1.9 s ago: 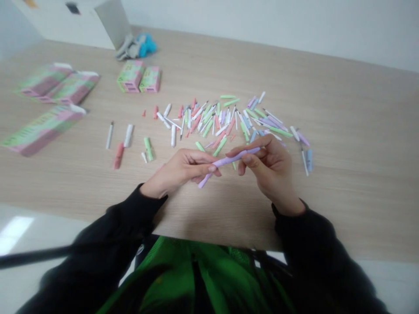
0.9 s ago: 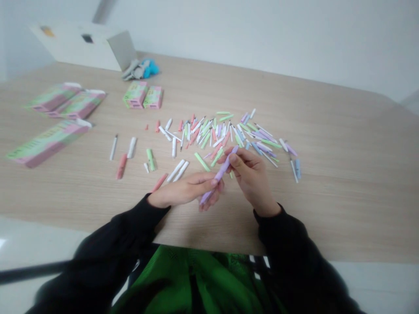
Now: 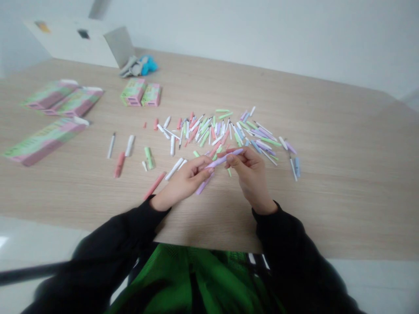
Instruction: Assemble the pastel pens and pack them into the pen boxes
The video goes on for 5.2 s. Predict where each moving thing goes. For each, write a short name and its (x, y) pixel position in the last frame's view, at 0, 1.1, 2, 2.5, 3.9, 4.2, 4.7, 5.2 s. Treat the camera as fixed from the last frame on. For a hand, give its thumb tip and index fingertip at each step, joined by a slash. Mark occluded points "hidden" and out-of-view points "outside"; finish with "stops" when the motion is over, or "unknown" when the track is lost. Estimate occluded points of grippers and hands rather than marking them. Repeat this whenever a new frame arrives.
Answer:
purple pen: (223, 160) (224, 168) (222, 159) (216, 161) (218, 168) (222, 168) (222, 164) (226, 164)
left hand: (217, 169)/(213, 175) (218, 177)/(220, 181) (212, 168)/(217, 164) (214, 168)/(218, 166) (215, 180)/(225, 176) (219, 179)/(228, 177) (217, 173)/(225, 164) (217, 180)/(216, 185)
right hand: (225, 153)/(227, 155) (230, 155)/(227, 158) (226, 152)/(227, 154) (215, 159)/(214, 157) (220, 163)/(216, 165) (222, 164)/(221, 166) (224, 159)/(223, 159) (232, 157)/(228, 158)

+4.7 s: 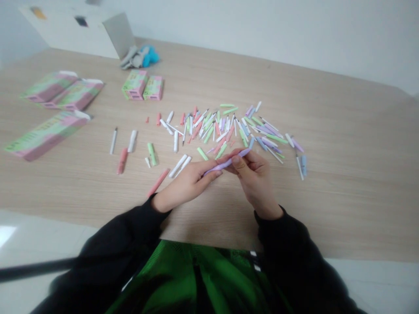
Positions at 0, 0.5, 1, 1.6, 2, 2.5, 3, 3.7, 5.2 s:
long pink and green pen box: (48, 135) (48, 135) (48, 135) (48, 135) (48, 135) (48, 135) (48, 135) (48, 135) (100, 157)
left hand: (223, 171)/(231, 162) (223, 179)/(222, 183) (221, 166)/(213, 180) (219, 163)/(213, 176) (214, 160)/(208, 174) (218, 168)/(212, 179) (217, 167)/(218, 187) (219, 171)/(220, 176) (115, 176)/(81, 144)
right hand: (232, 157)/(230, 157) (240, 155)/(235, 156) (243, 154)/(239, 153) (236, 156)/(232, 155) (234, 156)/(232, 155) (238, 157)/(234, 157) (238, 160)/(233, 161) (232, 159)/(230, 156) unknown

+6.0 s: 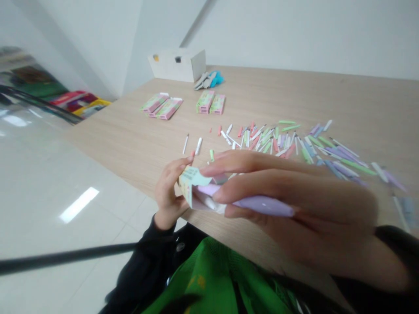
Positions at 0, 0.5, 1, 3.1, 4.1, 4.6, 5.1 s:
purple pen: (245, 201) (209, 189) (210, 187) hidden hidden hidden hidden
long pink and green pen box: (203, 182) (203, 179) (199, 180) (157, 136) stops
small green pen plunger: hidden hidden hidden (293, 192) (273, 188) (268, 189) (268, 181)
right hand: (228, 211)/(197, 217) (228, 187)/(215, 192) (237, 182)/(227, 190) (300, 190)/(297, 190) (294, 181)/(289, 178) (326, 178)/(322, 180) (287, 185)/(284, 185)

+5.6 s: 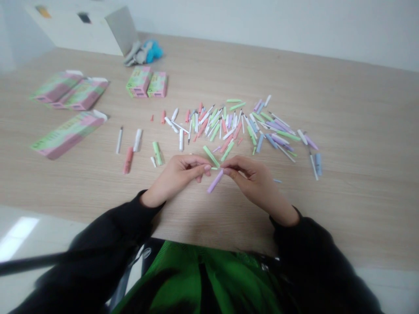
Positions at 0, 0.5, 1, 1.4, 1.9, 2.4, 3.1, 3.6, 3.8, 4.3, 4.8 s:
small green pen plunger: (215, 168) (216, 170) (245, 165) (273, 159) (296, 161) (302, 159) (278, 156) (268, 154) (267, 155) (265, 147) (264, 148)
green pen barrel: hidden hidden hidden hidden hidden hidden (223, 151) (224, 157) (223, 163) (238, 161) (240, 164)
left hand: (213, 167)/(212, 170) (214, 168)/(212, 171) (223, 179)/(217, 177) (228, 151)/(223, 160) (252, 127)/(244, 131) (254, 132)/(248, 132) (227, 142)/(235, 140) (224, 164)/(233, 153) (225, 159)/(231, 155) (239, 175)/(243, 166) (236, 176)/(245, 167)
right hand: (223, 170)/(219, 171) (223, 172)/(218, 174) (212, 181)/(200, 174) (268, 165)/(267, 157) (290, 165)/(289, 156) (296, 165)/(295, 155) (270, 161)/(271, 152) (259, 158)/(260, 151) (258, 160)/(259, 153) (261, 147)/(260, 142) (257, 150)/(256, 145)

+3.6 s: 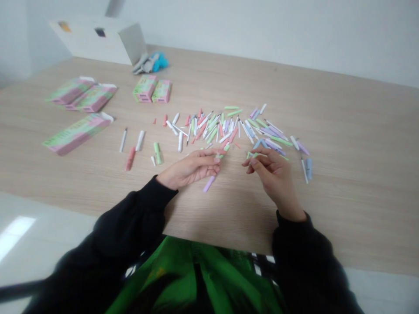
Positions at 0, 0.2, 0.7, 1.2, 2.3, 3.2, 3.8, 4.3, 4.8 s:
green pen barrel: (218, 158) (217, 163) (230, 162) (232, 164) (220, 152) (212, 151) (212, 150) (215, 153) (217, 157)
white pen refill with dark tip: hidden hidden hidden hidden hidden hidden (240, 128) (256, 116) (238, 140)
left hand: (218, 164)/(226, 154) (219, 160)/(224, 156) (230, 175)/(235, 166) (228, 175)/(237, 168) (223, 162)/(226, 165) (217, 157)/(214, 164) (214, 156)/(212, 164) (217, 159)/(217, 166) (220, 164)/(222, 166)
right hand: (249, 159)/(250, 153) (248, 161)/(250, 155) (248, 148)/(248, 144) (245, 150)/(245, 147) (249, 159)/(245, 149) (256, 137)/(254, 139) (246, 132)/(247, 130) (237, 129)/(241, 132) (218, 154)/(223, 153)

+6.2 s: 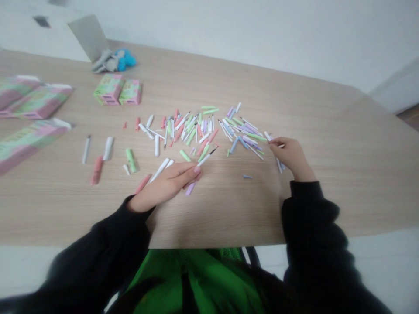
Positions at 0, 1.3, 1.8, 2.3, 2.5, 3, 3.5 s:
white pen refill with dark tip: (206, 158) (185, 145) (153, 142) (143, 143) (155, 148) (172, 156) (188, 172)
left hand: (203, 167)/(189, 184) (185, 154)/(178, 172) (152, 151)/(154, 170) (145, 154)/(150, 174) (154, 158)/(155, 178) (169, 165)/(167, 183) (184, 180)/(177, 198)
right hand: (271, 146)/(268, 145) (266, 134)/(261, 135) (224, 140)/(219, 144) (221, 143)/(215, 147) (219, 143)/(212, 144) (217, 142)/(213, 147) (208, 154)/(204, 163)

